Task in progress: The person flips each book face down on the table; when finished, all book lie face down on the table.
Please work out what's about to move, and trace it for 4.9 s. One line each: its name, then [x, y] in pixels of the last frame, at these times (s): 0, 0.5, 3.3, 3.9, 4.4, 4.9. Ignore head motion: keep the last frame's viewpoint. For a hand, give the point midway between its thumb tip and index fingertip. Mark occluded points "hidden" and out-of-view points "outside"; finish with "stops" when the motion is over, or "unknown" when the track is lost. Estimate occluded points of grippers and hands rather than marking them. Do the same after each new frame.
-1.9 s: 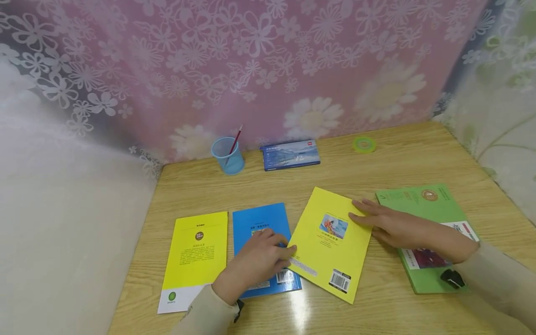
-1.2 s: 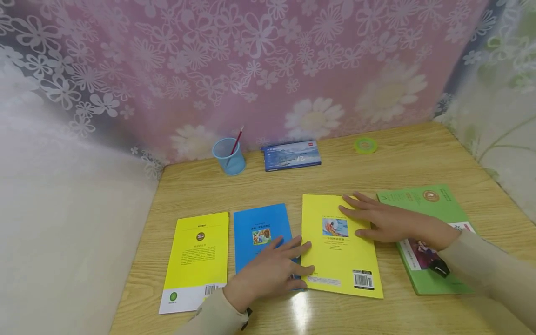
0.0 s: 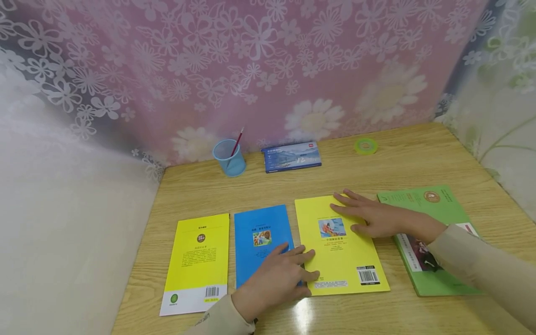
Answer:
green book: [430, 238] [430, 238] [442, 239] [444, 236] [446, 224] [443, 222]
left hand: [321, 286] [320, 278] [399, 205] [396, 198] [392, 180] [391, 168]
right hand: [345, 217] [355, 222] unknown

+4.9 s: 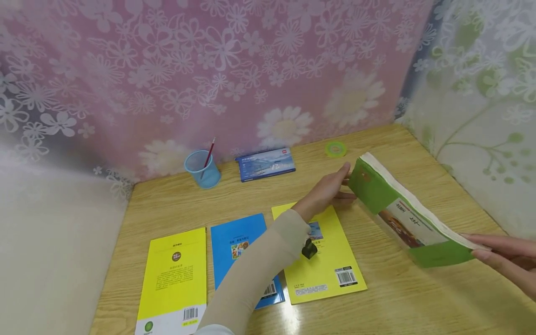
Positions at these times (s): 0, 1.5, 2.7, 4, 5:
green book: [407, 218] [378, 243] [379, 247] [382, 247] [387, 239]
left hand: [358, 170] [352, 207] [358, 215] [347, 237] [353, 218]
right hand: [475, 240] [409, 299] [398, 290] [416, 259] [416, 273]

